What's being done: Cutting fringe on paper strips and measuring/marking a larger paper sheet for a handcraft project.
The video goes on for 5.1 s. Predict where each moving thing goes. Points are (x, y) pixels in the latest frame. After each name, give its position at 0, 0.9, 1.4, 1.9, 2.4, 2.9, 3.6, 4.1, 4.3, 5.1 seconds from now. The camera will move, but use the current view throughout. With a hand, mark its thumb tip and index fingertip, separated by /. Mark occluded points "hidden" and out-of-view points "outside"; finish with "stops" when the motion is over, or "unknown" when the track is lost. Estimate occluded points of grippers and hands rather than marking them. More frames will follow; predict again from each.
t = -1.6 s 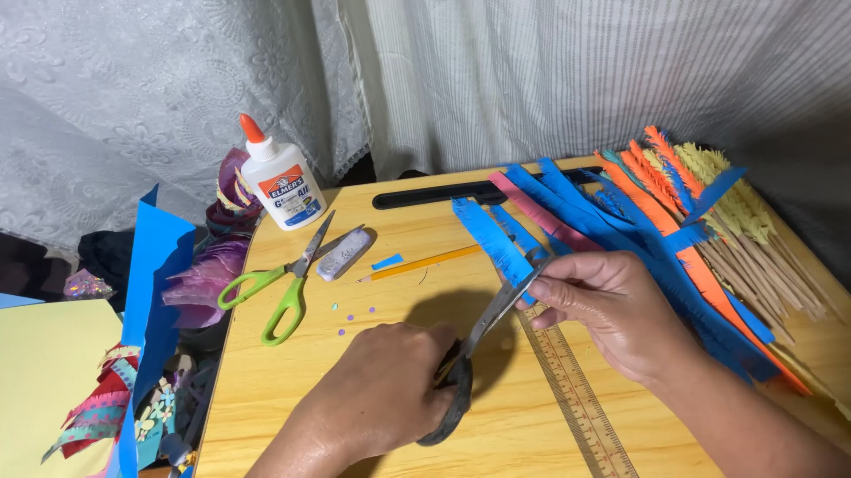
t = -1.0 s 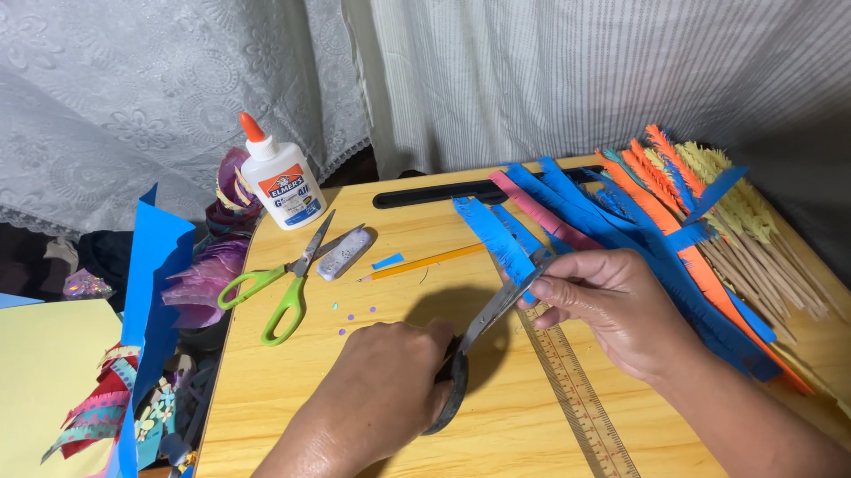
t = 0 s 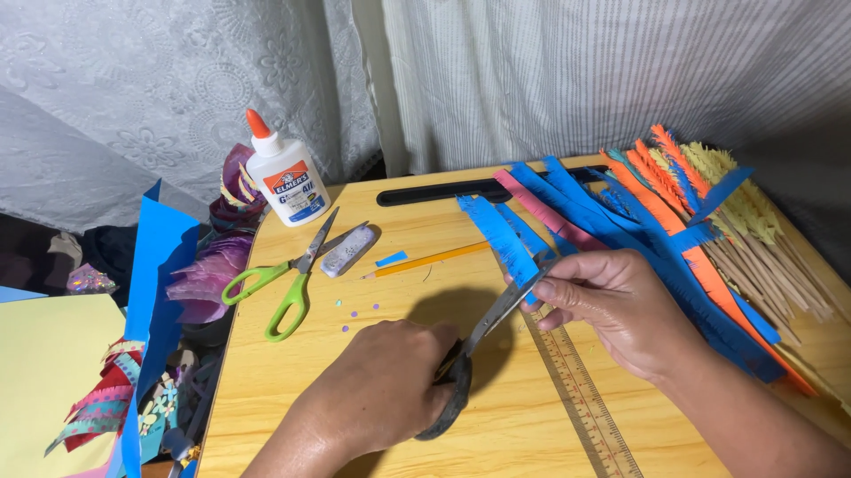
left hand: (443, 383)/(433, 379) (438, 369)/(432, 361) (432, 378)/(428, 373) (435, 388)/(431, 380) (427, 385)/(413, 380) (430, 386)/(421, 378) stops
right hand: (538, 292)/(532, 296) (536, 293)/(530, 295) (547, 289)/(540, 266) (536, 315)/(522, 280) (536, 311)/(522, 276) (535, 316)/(518, 286) (531, 316)/(514, 286) (532, 316)/(517, 286) (534, 314)/(519, 284) (537, 310)/(522, 281)

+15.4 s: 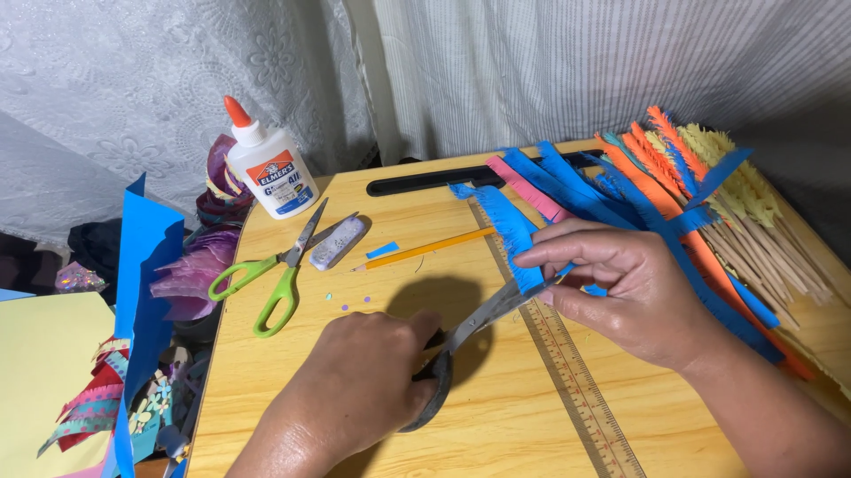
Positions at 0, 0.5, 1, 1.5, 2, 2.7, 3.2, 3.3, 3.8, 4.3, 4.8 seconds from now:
right hand: (538, 299)/(519, 262) (569, 268)/(528, 261) (559, 275)/(519, 269) (559, 276)/(520, 272) (559, 274)/(519, 272) (556, 275)/(524, 267) (542, 283)/(524, 268) (542, 284)/(524, 271) (536, 287)/(519, 276) stops

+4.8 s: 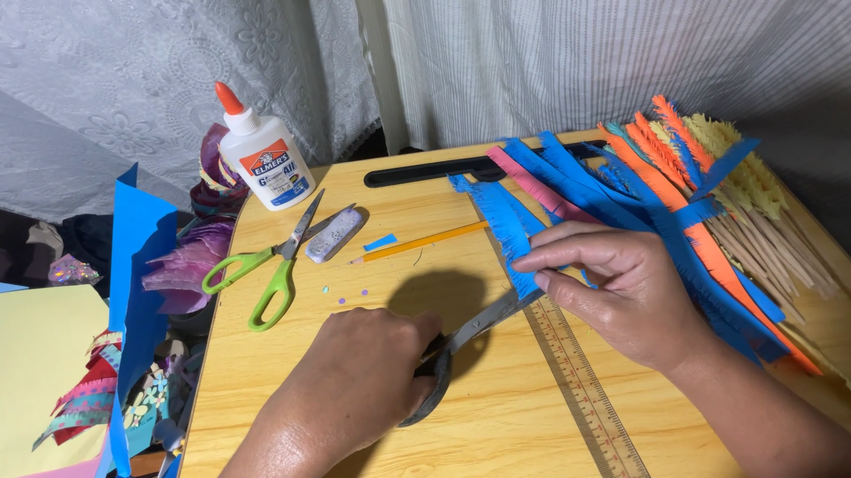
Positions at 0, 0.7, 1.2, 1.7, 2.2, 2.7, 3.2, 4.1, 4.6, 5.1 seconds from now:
right hand: (535, 277)/(519, 265) (540, 276)/(526, 260) (539, 278)/(522, 263) (537, 279)/(522, 265) (536, 281)/(520, 266) (537, 280)/(520, 267) (535, 280)/(521, 268) (548, 261)/(528, 256) stops

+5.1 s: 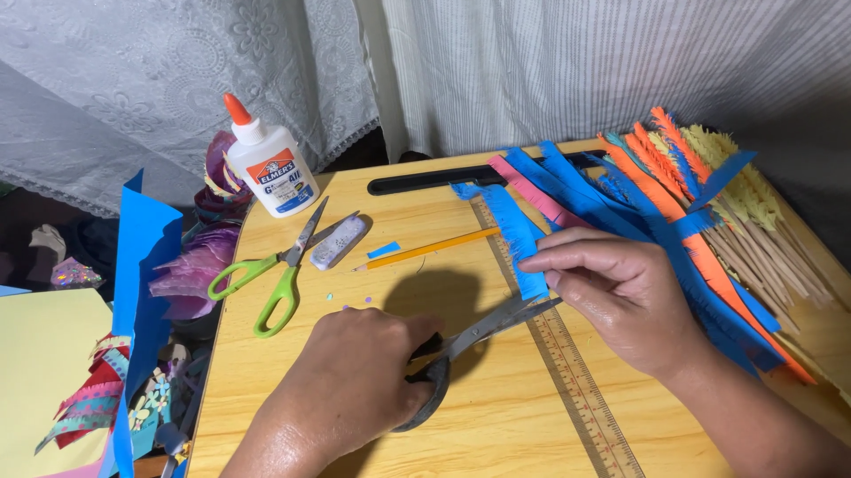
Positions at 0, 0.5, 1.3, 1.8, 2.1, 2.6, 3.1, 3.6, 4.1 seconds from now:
fringed blue paper strip: (520, 235) (525, 228) (495, 253) (466, 269) (467, 267) (458, 263) (448, 259) stops
left hand: (416, 386)/(417, 364) (426, 396)/(387, 346) (419, 359)/(395, 350) (484, 310)/(489, 318) (485, 307)/(482, 320) (484, 312)/(480, 305) (484, 295)/(473, 291) (482, 296)/(470, 296) (487, 303)/(461, 311)
right hand: (548, 274)/(525, 268) (547, 274)/(531, 258) (513, 311)/(514, 270) (497, 339)/(487, 272) (498, 336)/(489, 276) (512, 312)/(498, 266) (506, 324)/(507, 260) (506, 326)/(501, 269) (518, 311)/(510, 280)

